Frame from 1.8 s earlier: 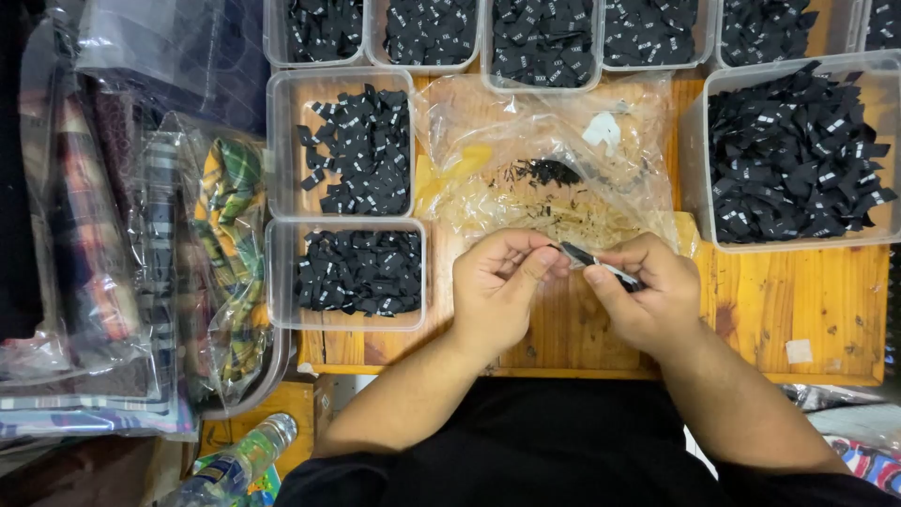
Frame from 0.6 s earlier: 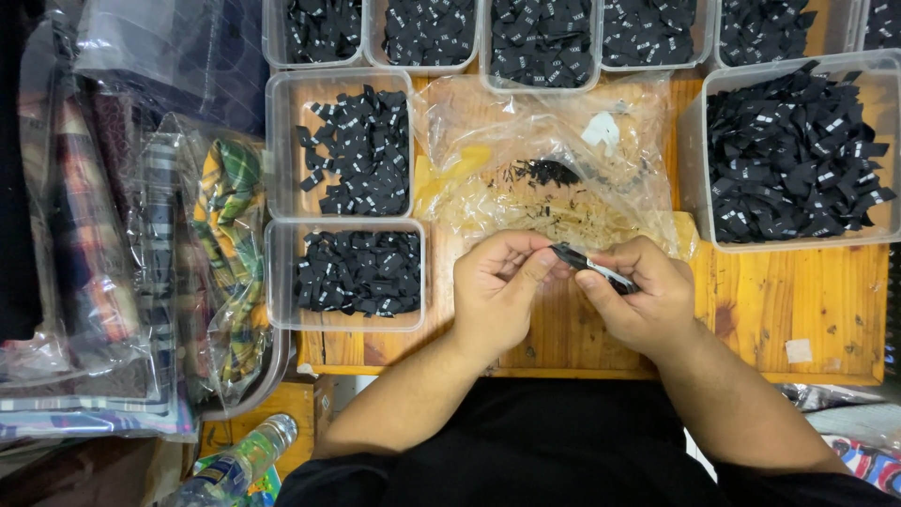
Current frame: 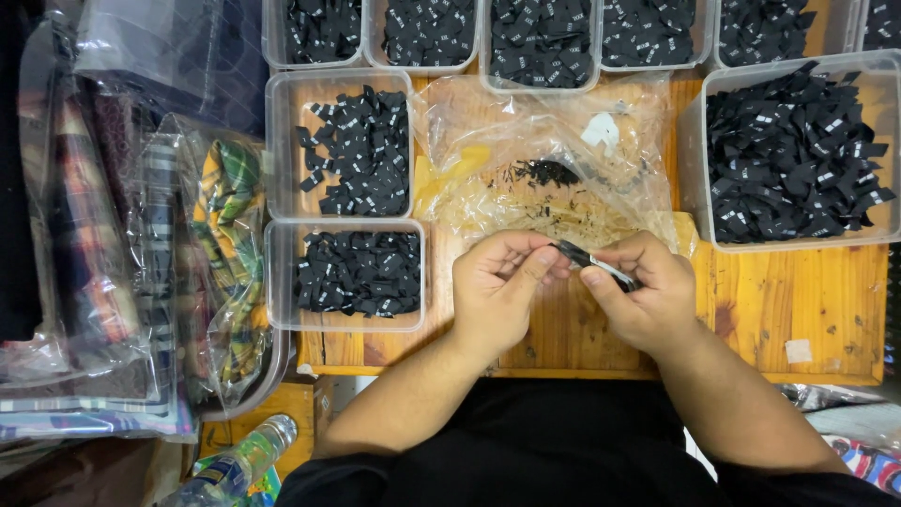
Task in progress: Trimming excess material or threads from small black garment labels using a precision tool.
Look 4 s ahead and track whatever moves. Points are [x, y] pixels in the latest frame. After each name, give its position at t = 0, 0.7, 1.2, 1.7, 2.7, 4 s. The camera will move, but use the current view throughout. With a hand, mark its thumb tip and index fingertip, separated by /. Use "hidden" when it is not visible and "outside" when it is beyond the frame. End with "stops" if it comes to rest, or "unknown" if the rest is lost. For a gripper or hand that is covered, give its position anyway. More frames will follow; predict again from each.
black and silver thread snips: [597, 265] [594, 265] [594, 265] [619, 239] [614, 252] outside
small black garment label: [555, 246] [554, 248] [556, 248] [558, 248] [583, 273] hidden
left hand: [553, 248]/[554, 244] [554, 251]/[555, 245] [555, 253]/[556, 246] [552, 246]/[559, 235] [580, 269]/[596, 293] [595, 281]/[606, 258]
right hand: [589, 264]/[598, 256] [586, 267]/[593, 259] [587, 266]/[594, 257] [607, 260]/[600, 235] [588, 271]/[582, 262] outside

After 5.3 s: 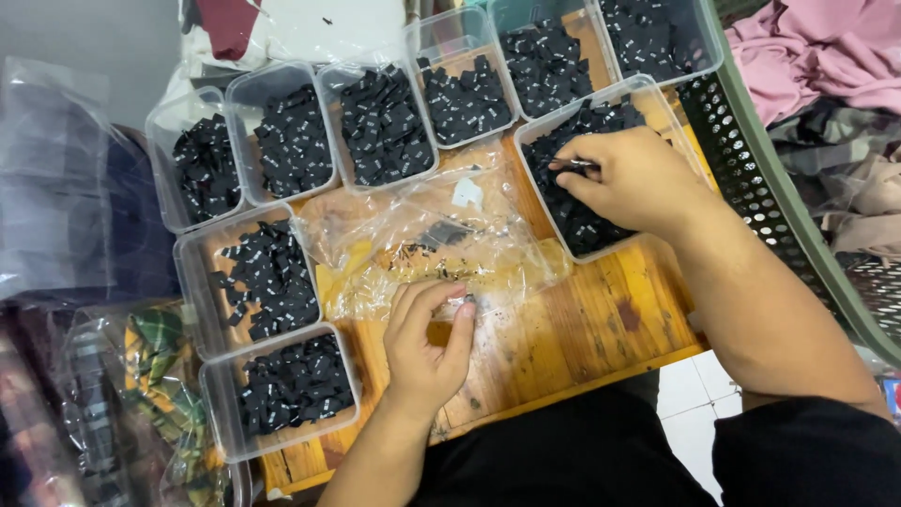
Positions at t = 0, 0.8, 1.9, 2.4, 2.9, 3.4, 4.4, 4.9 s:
black and silver thread snips: [576, 166] [578, 156] [507, 247] [484, 270] [478, 270] [481, 283] [474, 289] [477, 290]
small black garment label: hidden hidden [464, 268] [413, 286] [426, 283] [428, 283] [433, 289] [435, 287]
left hand: [466, 302]/[466, 288] [467, 307]/[464, 286] [443, 301]/[440, 279] [415, 288]/[409, 277] [423, 288]/[418, 277] [424, 289]/[424, 281] [431, 294]/[431, 286] [435, 296]/[433, 288]
right hand: [569, 181]/[559, 166] [556, 171]/[557, 162] [479, 272]/[468, 227] [468, 281]/[460, 247] [490, 279]/[476, 263] [488, 290]/[482, 269] [474, 294]/[472, 277] [477, 293]/[476, 280]

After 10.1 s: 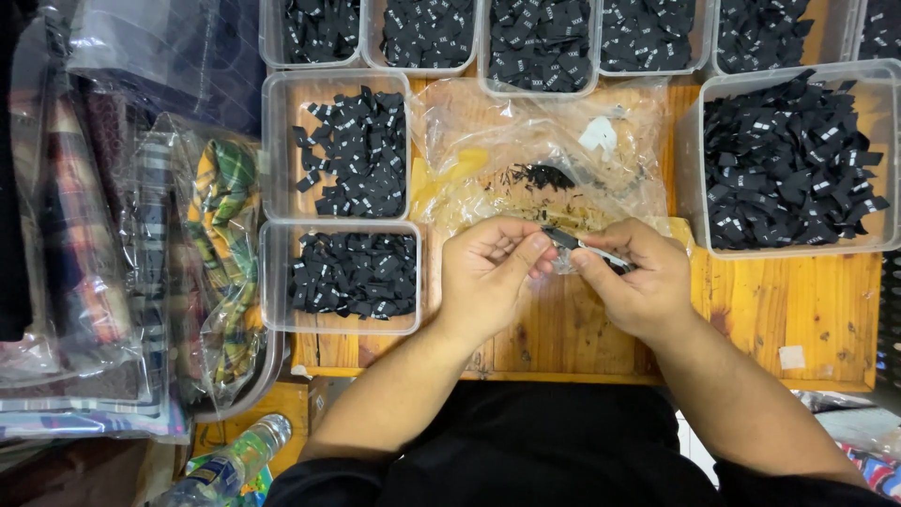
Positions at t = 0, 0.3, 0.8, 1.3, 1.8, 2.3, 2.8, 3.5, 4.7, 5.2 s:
black and silver thread snips: [584, 249] [591, 243] [600, 238] [602, 238] [608, 239] [611, 239] [605, 240] [587, 243] stops
left hand: [544, 236]/[544, 230] [541, 232]/[542, 226] [517, 222]/[537, 211] [534, 226]/[539, 213] [541, 232]/[532, 217] [539, 232]/[532, 226] [531, 224]/[531, 213] [533, 229]/[532, 214] [544, 235]/[542, 225] [542, 235]/[543, 227]
right hand: [579, 249]/[585, 240] [590, 239]/[591, 231] [601, 238]/[604, 220] [603, 242]/[609, 222] [611, 241]/[617, 220] [610, 240]/[615, 219] [607, 242]/[612, 219] [586, 243]/[583, 227] [578, 247]/[584, 234] [581, 247]/[585, 234]

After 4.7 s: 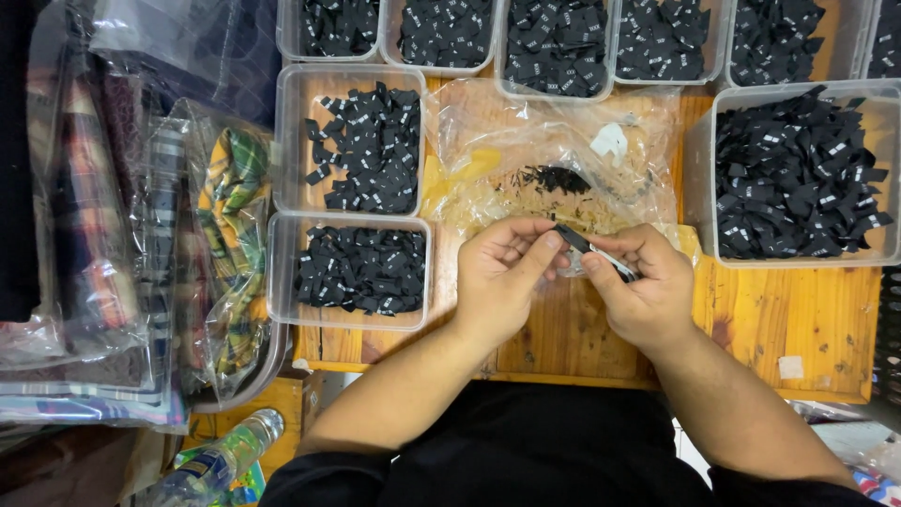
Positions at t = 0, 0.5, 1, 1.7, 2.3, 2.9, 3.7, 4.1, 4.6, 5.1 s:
left hand: [556, 237]/[554, 227] [554, 237]/[555, 229] [555, 240]/[554, 228] [552, 238]/[554, 230] [554, 239]/[555, 231] [558, 243]/[559, 234] [557, 243]/[559, 236] stops

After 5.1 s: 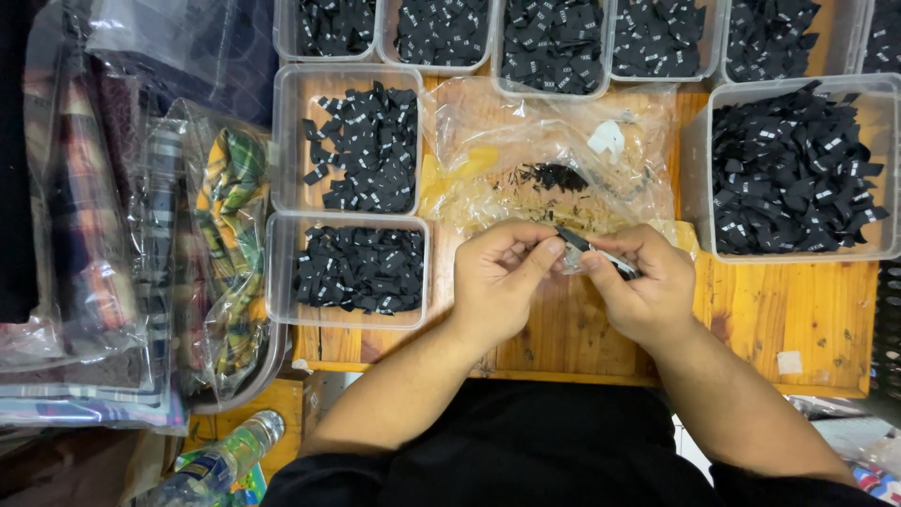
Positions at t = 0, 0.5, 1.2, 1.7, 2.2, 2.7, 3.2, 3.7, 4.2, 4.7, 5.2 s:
black and silver thread snips: [594, 251] [589, 251] [590, 254] [603, 243] [612, 242] [612, 244] [615, 244] [632, 239] [618, 242] [604, 245] [599, 252]
small black garment label: [559, 235] [554, 241] [554, 238] [558, 231] [552, 223] [560, 217] [554, 219] [555, 225] [558, 225] [563, 238] [575, 251]
left hand: [558, 242]/[560, 237] [558, 240]/[558, 238] [559, 240]/[557, 245] [554, 240]/[556, 229] [531, 234]/[551, 216] [528, 231]/[555, 207] [531, 225]/[554, 201] [549, 230]/[551, 208] [558, 236]/[549, 204] [562, 242]/[561, 222] [572, 247]/[576, 234]
right hand: [589, 247]/[594, 239] [587, 256]/[592, 242] [584, 256]/[590, 244] [605, 241]/[608, 229] [609, 254]/[617, 220] [598, 241]/[597, 231] [603, 242]/[609, 229] [609, 236]/[601, 230] [587, 243]/[588, 231] [576, 245]/[577, 236] [582, 257]/[580, 247]

